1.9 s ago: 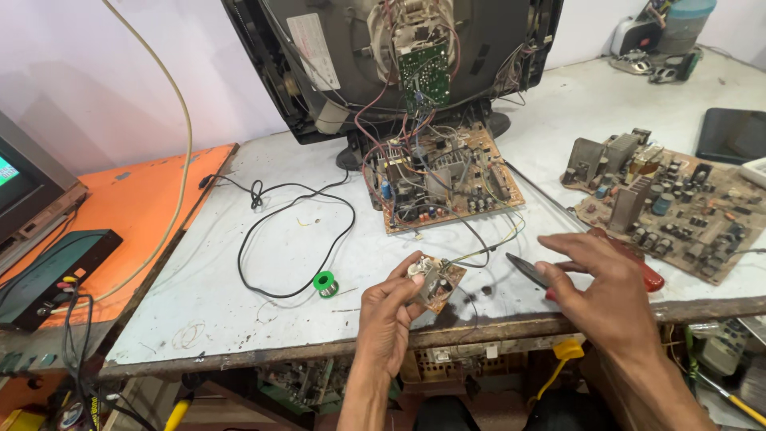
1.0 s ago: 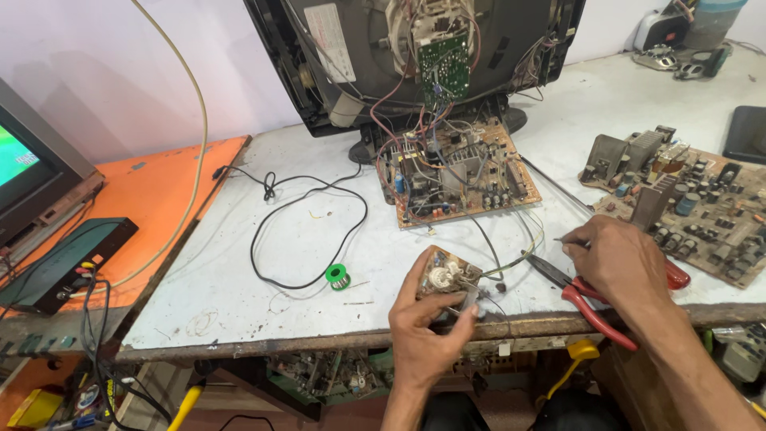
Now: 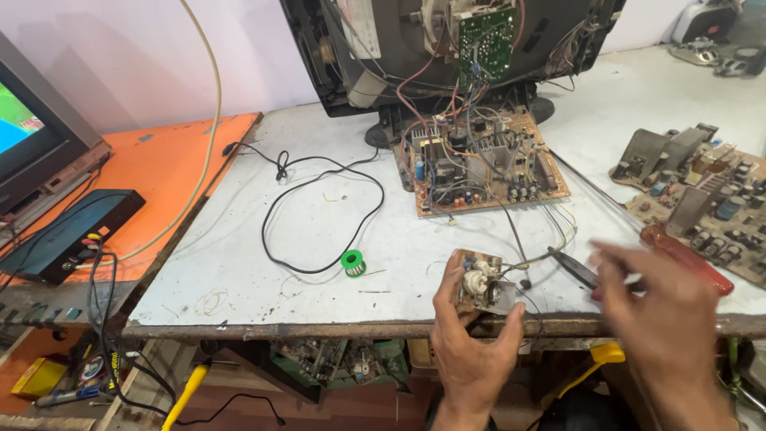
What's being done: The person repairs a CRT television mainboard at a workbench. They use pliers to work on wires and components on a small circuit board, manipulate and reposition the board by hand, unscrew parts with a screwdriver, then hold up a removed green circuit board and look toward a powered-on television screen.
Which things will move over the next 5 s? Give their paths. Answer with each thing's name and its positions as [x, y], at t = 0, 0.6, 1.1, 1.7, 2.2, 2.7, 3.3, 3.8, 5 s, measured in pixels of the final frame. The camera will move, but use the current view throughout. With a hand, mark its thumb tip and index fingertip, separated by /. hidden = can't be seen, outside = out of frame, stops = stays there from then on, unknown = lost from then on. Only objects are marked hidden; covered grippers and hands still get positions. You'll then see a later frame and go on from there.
small circuit board with white socket: [481, 285] [509, 309] [526, 315] [520, 312] [517, 301] [520, 302] [523, 305] stops
left hand: [521, 308]/[460, 267] [541, 345]/[478, 286] [544, 388]/[460, 296] [532, 365]/[521, 275] [532, 342]/[511, 268] [535, 341]/[509, 272] [539, 348]/[514, 273] stops
right hand: [594, 263]/[595, 244] [538, 347]/[549, 303] [530, 363]/[564, 293] [550, 343]/[536, 266] [552, 330]/[541, 264] [594, 251]/[587, 229] [599, 250]/[603, 246] [600, 254]/[595, 248] [544, 302]/[538, 290]

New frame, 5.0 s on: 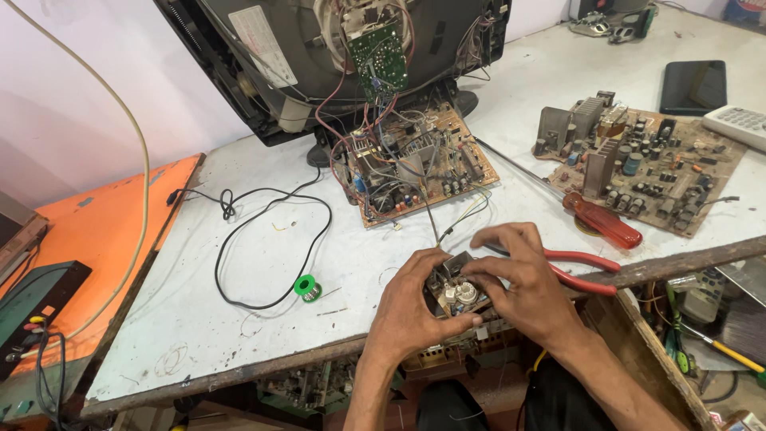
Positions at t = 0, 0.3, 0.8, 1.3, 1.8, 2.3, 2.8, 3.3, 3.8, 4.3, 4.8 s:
small circuit board with white socket: [458, 289] [458, 290] [455, 290] [454, 289] [454, 289] [455, 287] [454, 288] [454, 289] [456, 287] [450, 281] [447, 273]
left hand: [479, 324]/[449, 258] [478, 324]/[447, 259] [477, 324]/[446, 259] [476, 325]/[445, 260] [476, 325]/[446, 261] [476, 325]/[446, 260] [475, 325]/[445, 259] [476, 324]/[446, 261] [477, 325]/[446, 260] [481, 320]/[436, 252] [476, 299]/[437, 249]
right hand: [475, 279]/[466, 269] [469, 280]/[461, 269] [468, 279]/[463, 268] [467, 277]/[463, 265] [463, 277]/[462, 266] [464, 280]/[467, 267] [461, 278]/[465, 266] [458, 277]/[462, 263] [459, 277]/[460, 266] [460, 265]/[457, 255] [451, 260]/[455, 251]

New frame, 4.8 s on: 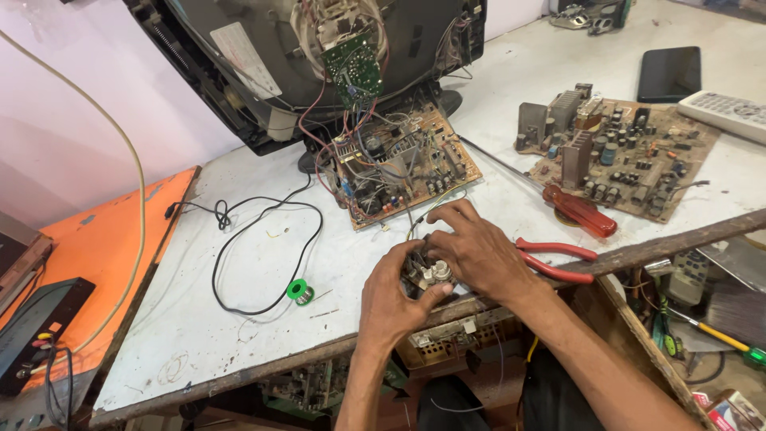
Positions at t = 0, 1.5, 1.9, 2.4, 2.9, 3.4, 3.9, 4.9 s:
left hand: [457, 292]/[420, 246] [461, 302]/[439, 244] [452, 295]/[430, 240] [451, 296]/[427, 240] [451, 298]/[426, 242] [452, 298]/[425, 240] [452, 302]/[423, 240] [457, 304]/[430, 240]
right hand: [433, 257]/[437, 247] [554, 255]/[552, 225] [464, 259]/[452, 253] [449, 263]/[440, 252] [446, 258]/[439, 249] [452, 265]/[437, 257] [452, 255]/[439, 252] [475, 251]/[465, 238]

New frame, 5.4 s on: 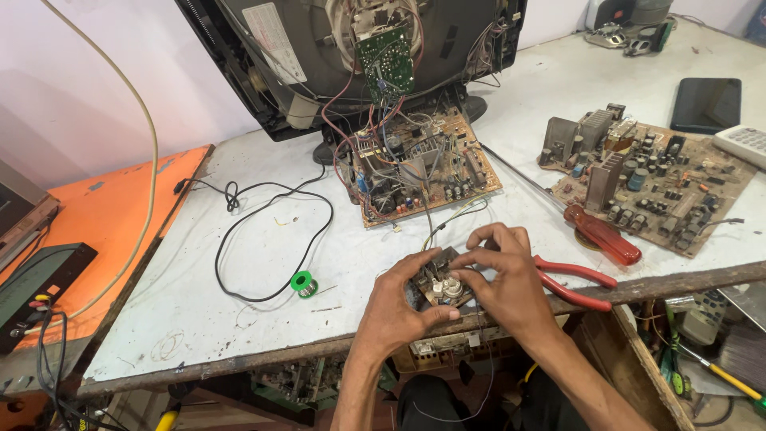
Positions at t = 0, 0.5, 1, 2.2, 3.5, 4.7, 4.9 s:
small circuit board with white socket: [443, 283] [442, 285] [441, 288] [438, 296] stops

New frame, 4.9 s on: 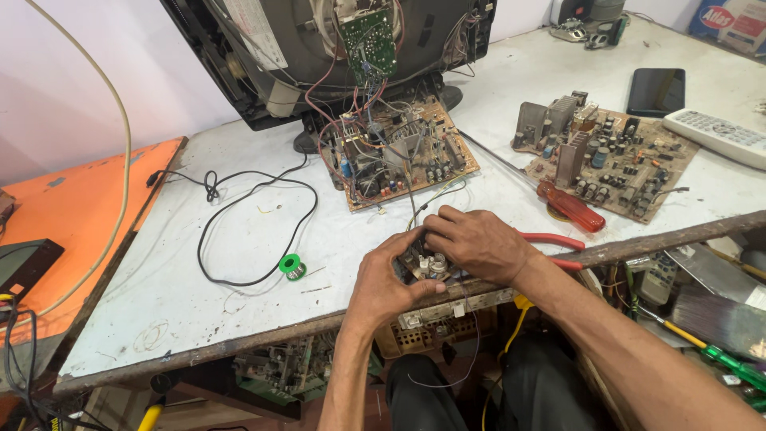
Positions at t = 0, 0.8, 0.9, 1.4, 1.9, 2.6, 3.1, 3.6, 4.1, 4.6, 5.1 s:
small circuit board with white socket: [429, 262] [431, 257] [432, 256] [433, 257] [438, 254] stops
long red-handled screwdriver: [533, 182] [533, 182] [536, 183] [565, 191] [607, 310] [561, 355] [558, 356] [557, 355] [554, 350] [571, 332] [572, 348]
left hand: [447, 292]/[421, 230] [449, 291]/[425, 230] [450, 291]/[426, 230] [449, 290]/[427, 231] [450, 285]/[434, 226] [476, 279]/[436, 233] [476, 278]/[436, 233] [476, 278]/[437, 232] [474, 279]/[437, 234] stops
right hand: [443, 256]/[437, 242] [576, 205]/[589, 190] [572, 214]/[588, 196] [626, 213]/[625, 201] [664, 385]/[639, 376] [629, 427]/[596, 386] [624, 417]/[597, 385] [622, 416]/[604, 392] [626, 430]/[629, 371] [685, 393]/[659, 373] [652, 412]/[639, 364]

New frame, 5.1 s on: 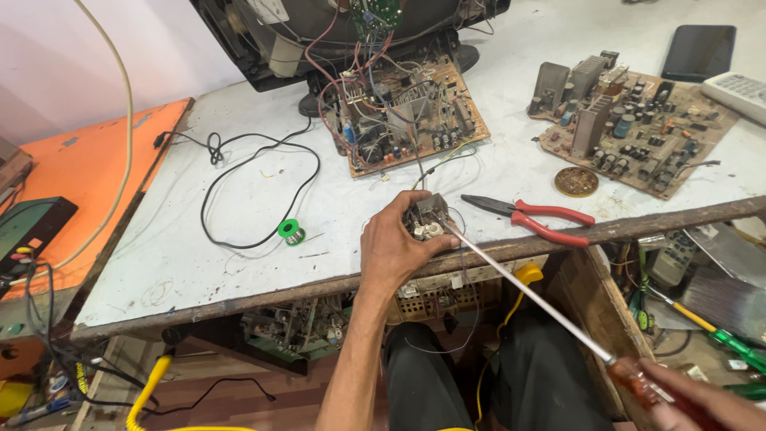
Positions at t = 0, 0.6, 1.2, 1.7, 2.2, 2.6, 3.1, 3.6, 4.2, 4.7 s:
small circuit board with white socket: [429, 219] [426, 219] [421, 220] [419, 219] [417, 219] [416, 219] [416, 219] [416, 217] [416, 217] [414, 203]
long red-handled screwdriver: [566, 323] [551, 325] [552, 334] [543, 326] [546, 326] [544, 329] [543, 329] [539, 330] [552, 329] [544, 306]
left hand: [460, 246]/[428, 201] [453, 245]/[423, 200] [448, 247]/[422, 201] [445, 246]/[421, 202] [444, 242]/[419, 202] [441, 241]/[417, 202] [442, 243]/[418, 201] [439, 241]/[418, 196] [439, 241]/[416, 199] [441, 226]/[416, 183]
right hand: [643, 389]/[635, 342] [641, 403]/[638, 373] [654, 400]/[635, 385] [632, 402]/[624, 383] [641, 411]/[639, 389] [636, 403]/[642, 377] [633, 389]/[619, 361] [636, 368]/[593, 372] [606, 414]/[608, 369] [602, 374]/[607, 339]

